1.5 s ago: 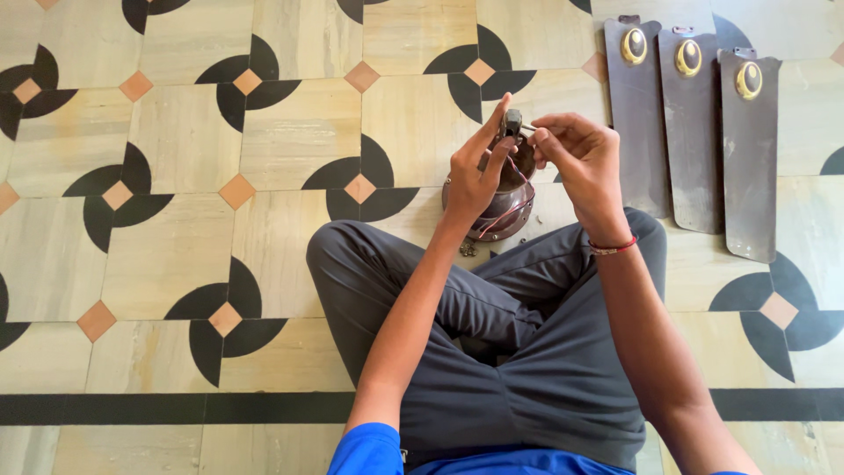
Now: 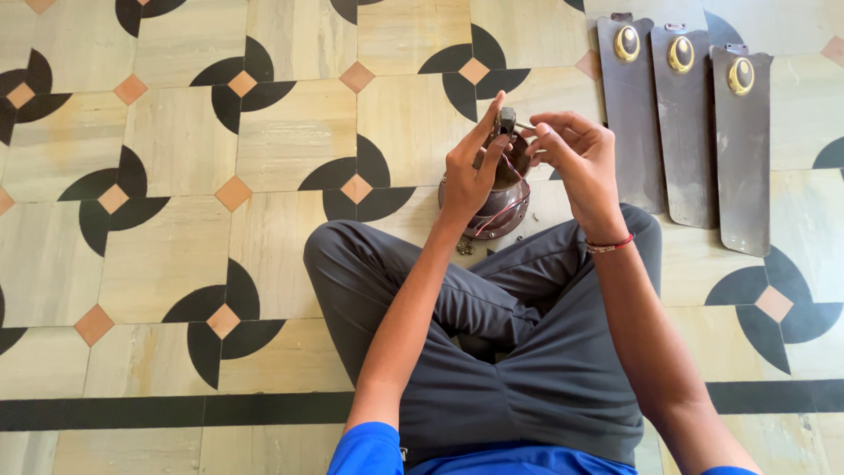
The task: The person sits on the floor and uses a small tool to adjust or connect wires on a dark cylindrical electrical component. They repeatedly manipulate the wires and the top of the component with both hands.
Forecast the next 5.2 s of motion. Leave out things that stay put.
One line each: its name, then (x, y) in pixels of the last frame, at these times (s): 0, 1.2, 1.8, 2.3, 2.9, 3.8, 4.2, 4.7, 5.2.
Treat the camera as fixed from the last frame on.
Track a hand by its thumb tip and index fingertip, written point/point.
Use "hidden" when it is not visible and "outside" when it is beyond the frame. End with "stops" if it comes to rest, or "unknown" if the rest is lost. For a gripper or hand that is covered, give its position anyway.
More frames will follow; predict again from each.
small metal bolt: (524, 125) (522, 125) (523, 125) (522, 124) (526, 124) (536, 126) (562, 153) (544, 224) (528, 232)
right hand: (541, 129)/(533, 121) (539, 126)/(531, 121) (534, 134)/(535, 119) (537, 128)/(529, 121) (541, 122)/(526, 120) (546, 135)/(546, 128) (562, 159)/(570, 154) (536, 223)/(531, 219) (529, 237)/(520, 232)

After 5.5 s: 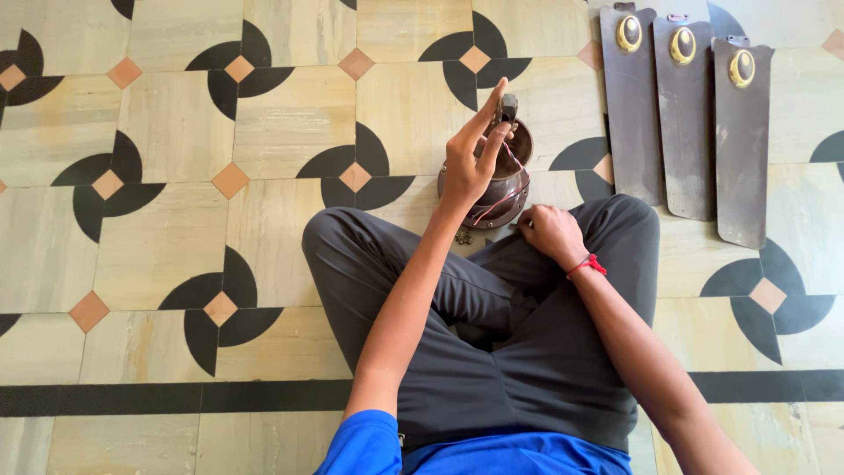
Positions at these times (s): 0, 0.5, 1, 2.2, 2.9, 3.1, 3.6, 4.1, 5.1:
left hand: (505, 124)/(499, 84) (505, 123)/(499, 83) (505, 123)/(498, 83) (512, 133)/(507, 100) (513, 134)/(508, 101) (513, 134)/(506, 102) (514, 137)/(503, 103) (508, 142)/(499, 106) (497, 131)/(497, 122)
right hand: (523, 224)/(522, 225) (513, 228)/(523, 227) (515, 230)/(519, 224) (516, 230)/(520, 227) (534, 205)/(540, 204) (546, 173)/(555, 180) (510, 133)/(512, 110) (508, 137)/(511, 118) (523, 130)/(522, 126)

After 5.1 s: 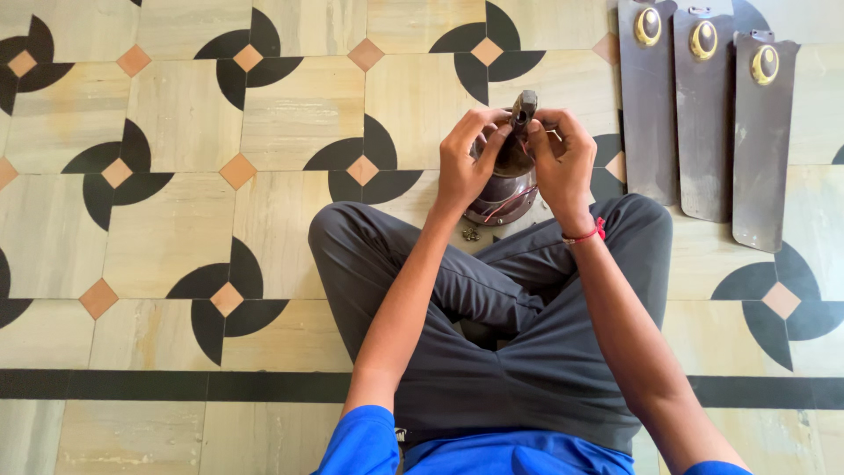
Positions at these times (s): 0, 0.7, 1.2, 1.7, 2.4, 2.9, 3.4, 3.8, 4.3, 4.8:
twisted red and white wires: (530, 187) (533, 179) (538, 170) (540, 167) (542, 168) (543, 166) stops
left hand: (508, 126)/(508, 116) (509, 131)/(513, 113) (510, 129)/(511, 114) (514, 136)/(511, 122) (515, 138)/(514, 128) (516, 138)/(512, 124) (515, 135)/(511, 123) (513, 135)/(513, 120) (517, 135)/(510, 116) (517, 127)/(511, 99)
right hand: (534, 124)/(534, 120) (532, 125)/(528, 114) (531, 120)/(540, 122) (533, 121)/(537, 124) (543, 134)/(536, 124) (545, 131)/(537, 124) (548, 128)/(538, 117) (542, 125)/(541, 97) (561, 177)/(547, 179) (551, 192)/(539, 196)

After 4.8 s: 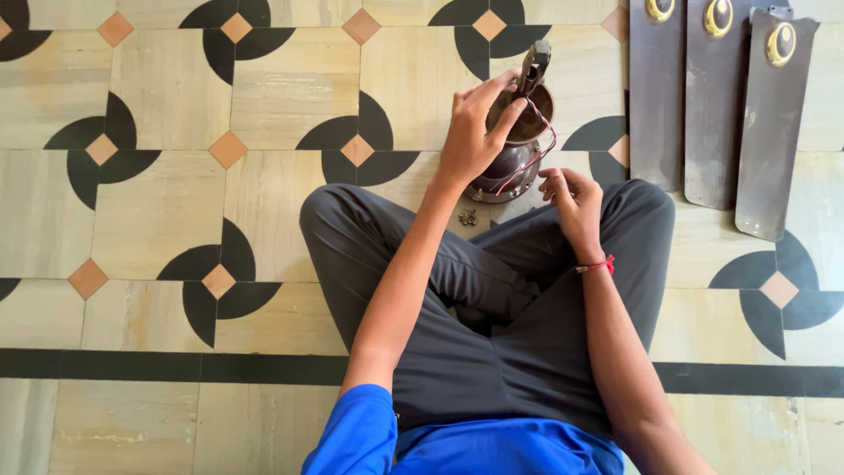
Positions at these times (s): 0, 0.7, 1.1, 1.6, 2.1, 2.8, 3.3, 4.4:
twisted red and white wires: (554, 140) (554, 140) (554, 140) (546, 156) stops
left hand: (523, 102)/(518, 71) (527, 98)/(525, 90) (523, 101)/(523, 87) (522, 103)/(526, 85) (522, 104)/(526, 86) (516, 101)/(517, 88) (520, 101)/(516, 89) (522, 107)/(523, 101)
right hand: (554, 171)/(541, 176) (574, 145)/(581, 162) (553, 71)/(552, 88) (548, 76)/(541, 98) (548, 76)/(541, 95) (555, 87)/(553, 110) (552, 87)/(548, 110) (521, 93)/(534, 61)

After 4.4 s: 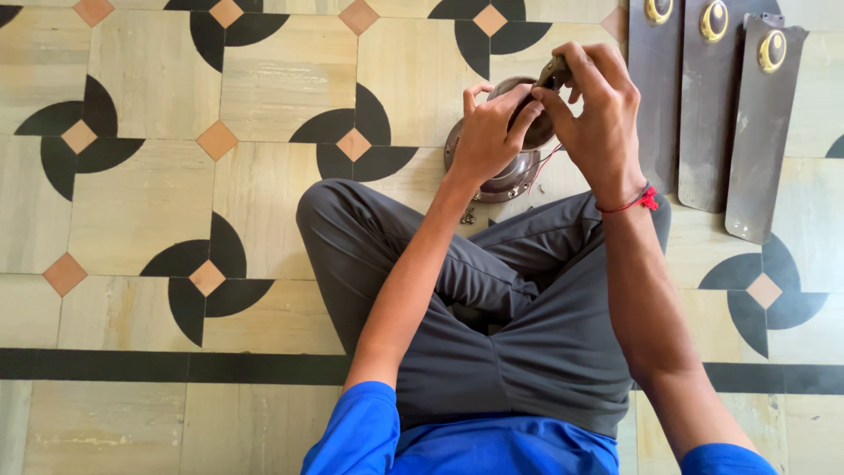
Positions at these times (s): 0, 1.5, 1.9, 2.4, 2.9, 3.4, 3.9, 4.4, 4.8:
twisted red and white wires: (554, 150) (554, 150) (554, 150) (554, 150) (552, 144) (555, 109) (570, 86) (570, 92) (568, 120)
left hand: (537, 102)/(536, 96) (541, 108)/(540, 93) (541, 115)/(538, 86) (540, 118)/(541, 82) (537, 112)/(535, 90) (541, 112)/(532, 85) (545, 112)/(539, 88) (545, 118)/(538, 90) (539, 117)/(537, 97)
right hand: (540, 88)/(557, 56) (558, 85)/(551, 77) (561, 84)/(555, 84) (560, 83)/(554, 86) (549, 109)/(561, 83) (565, 115)/(566, 116) (567, 87)/(573, 74) (575, 67)/(567, 65) (560, 78)/(555, 86)

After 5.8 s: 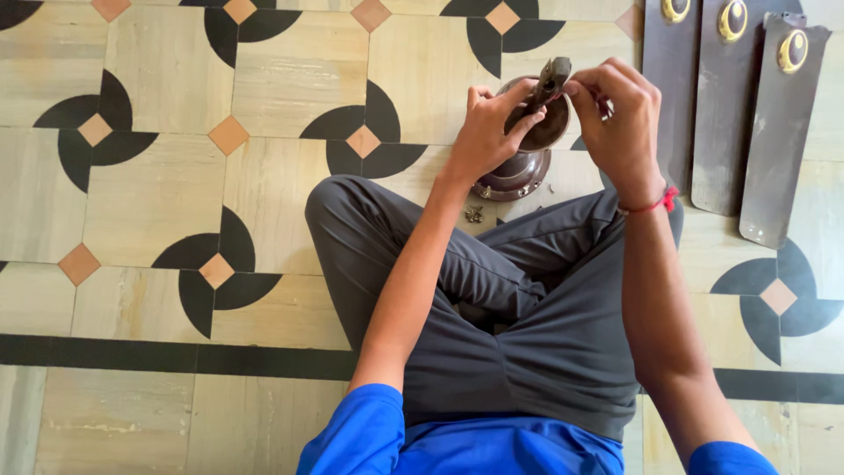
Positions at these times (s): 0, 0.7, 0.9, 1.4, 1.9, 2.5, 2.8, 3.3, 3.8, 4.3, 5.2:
twisted red and white wires: (567, 92) (573, 100) (575, 104) (568, 103) (567, 102) (579, 99) (582, 99) (561, 106) (555, 130) (552, 137) (553, 141)
right hand: (570, 82)/(574, 80) (550, 101)/(553, 72) (551, 101)/(557, 73) (550, 103)/(553, 78) (553, 101)/(562, 97) (564, 89)/(560, 117) (565, 89)/(559, 119) (572, 103)/(574, 111) (559, 100)/(562, 87) (561, 95)/(561, 85) (565, 103)/(579, 102)

